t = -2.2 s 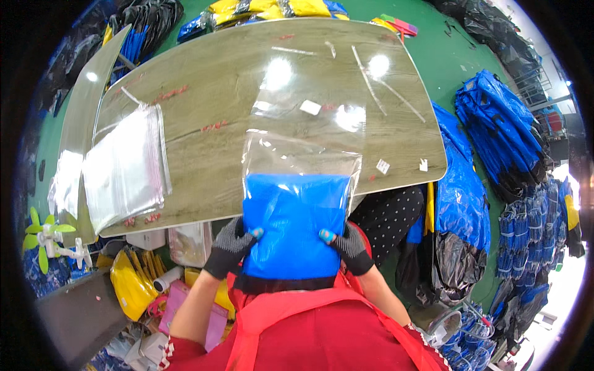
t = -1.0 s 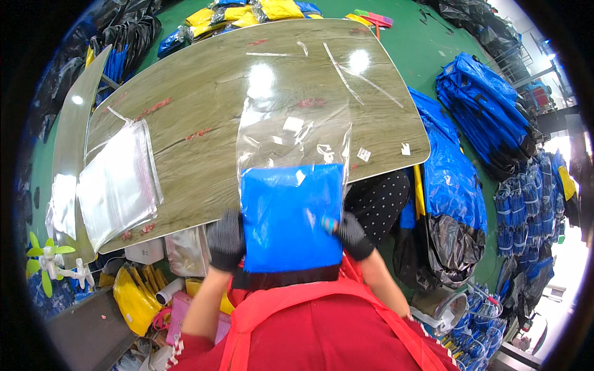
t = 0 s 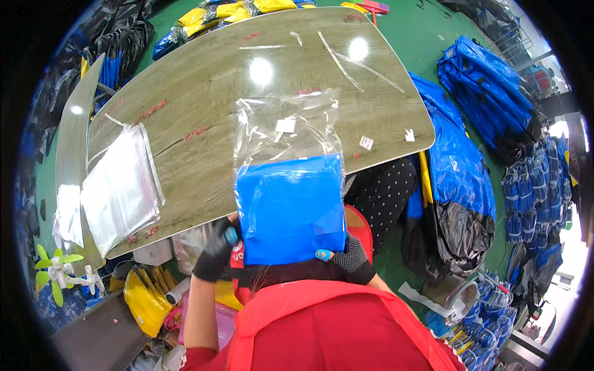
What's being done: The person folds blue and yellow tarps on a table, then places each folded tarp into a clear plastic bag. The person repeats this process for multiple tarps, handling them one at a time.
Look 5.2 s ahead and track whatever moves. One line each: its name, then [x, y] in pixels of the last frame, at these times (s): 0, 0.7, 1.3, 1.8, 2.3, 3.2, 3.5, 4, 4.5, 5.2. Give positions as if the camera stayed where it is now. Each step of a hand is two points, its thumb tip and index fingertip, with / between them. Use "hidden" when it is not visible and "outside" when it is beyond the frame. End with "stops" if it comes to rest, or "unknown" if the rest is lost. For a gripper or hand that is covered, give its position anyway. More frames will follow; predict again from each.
folded blue and black tarp: [291, 221] [294, 226] [295, 225] [290, 223] [288, 224] [285, 186] [285, 208] [287, 206] [284, 215] [297, 214]
clear plastic bag: [290, 176] [295, 190] [296, 199] [289, 204] [286, 216] [285, 210] [285, 240] [286, 230] [286, 234] [299, 236]
left hand: [256, 237]/[256, 219] [267, 239]/[265, 215] [261, 230]/[259, 209] [267, 238]/[263, 214] [258, 227]/[260, 210] [235, 181]/[228, 144] [275, 219]/[258, 169] [268, 186]/[267, 177] [261, 191]/[228, 153] [294, 217]/[287, 194]
right hand: [319, 253]/[323, 232] [323, 243]/[321, 216] [332, 223]/[330, 205] [329, 226]/[326, 202] [328, 225]/[324, 215] [321, 182]/[361, 101] [303, 218]/[308, 154] [307, 202]/[303, 141] [306, 187]/[304, 153] [307, 200]/[312, 153]

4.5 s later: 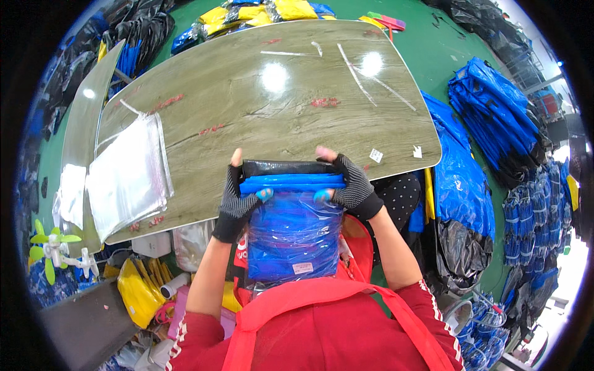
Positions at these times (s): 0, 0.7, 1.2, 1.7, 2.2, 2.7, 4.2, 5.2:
folded blue and black tarp: [292, 218] [304, 217] [312, 221] [317, 233] [306, 222] [292, 216] [310, 224] [298, 212]
clear plastic bag: [292, 237] [304, 239] [310, 242] [314, 249] [305, 237] [292, 230] [310, 224] [298, 212]
left hand: [272, 193]/[243, 152] [303, 220]/[298, 197] [283, 219]/[290, 204] [299, 226]/[302, 216] [281, 200]/[284, 185] [253, 184]/[249, 168] [277, 187]/[285, 175] [258, 161]/[259, 161]
right hand: [316, 192]/[316, 160] [316, 205]/[324, 160] [339, 207]/[333, 156] [360, 220]/[329, 183] [318, 207]/[313, 167] [340, 178]/[334, 163] [325, 194]/[314, 163] [317, 159]/[314, 153]

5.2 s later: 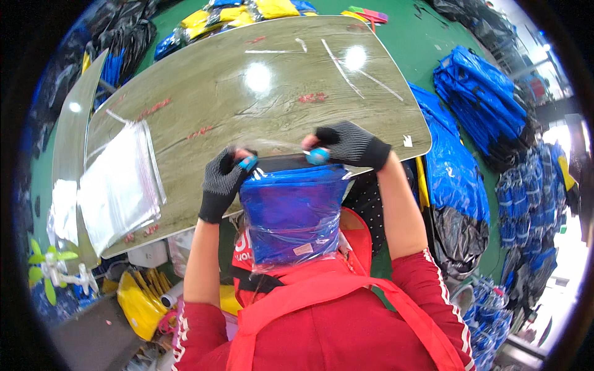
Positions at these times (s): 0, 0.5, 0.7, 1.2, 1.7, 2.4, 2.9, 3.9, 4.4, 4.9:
folded blue and black tarp: [293, 209] [294, 211] [306, 189] [289, 207] [278, 199] [273, 198] [278, 203] [282, 202] [266, 119] hidden
clear plastic bag: [293, 209] [292, 199] [300, 162] [289, 196] [277, 192] [273, 193] [278, 195] [280, 201] [264, 113] hidden
large unfolded blue and black tarp: [454, 181] [454, 181] [454, 181] [454, 181] [454, 181] [454, 181] [454, 181] [454, 178] [453, 177] [376, 142]
left hand: [250, 161]/[251, 161] [231, 134]/[236, 139] [213, 100]/[225, 92] [238, 152]/[241, 152] [223, 137]/[231, 136] [226, 133]/[236, 134] [231, 142]/[237, 130] [186, 156]/[193, 140] [188, 77]/[199, 76] [199, 70]/[213, 71]
right hand: [309, 155]/[306, 148] [321, 122]/[329, 120] [333, 51]/[339, 53] [362, 100]/[302, 117] [316, 121]/[314, 128] [235, 123]/[239, 119] [249, 117]/[255, 110] [315, 140]/[313, 123] [417, 166]/[422, 165] [289, 282]/[277, 272]

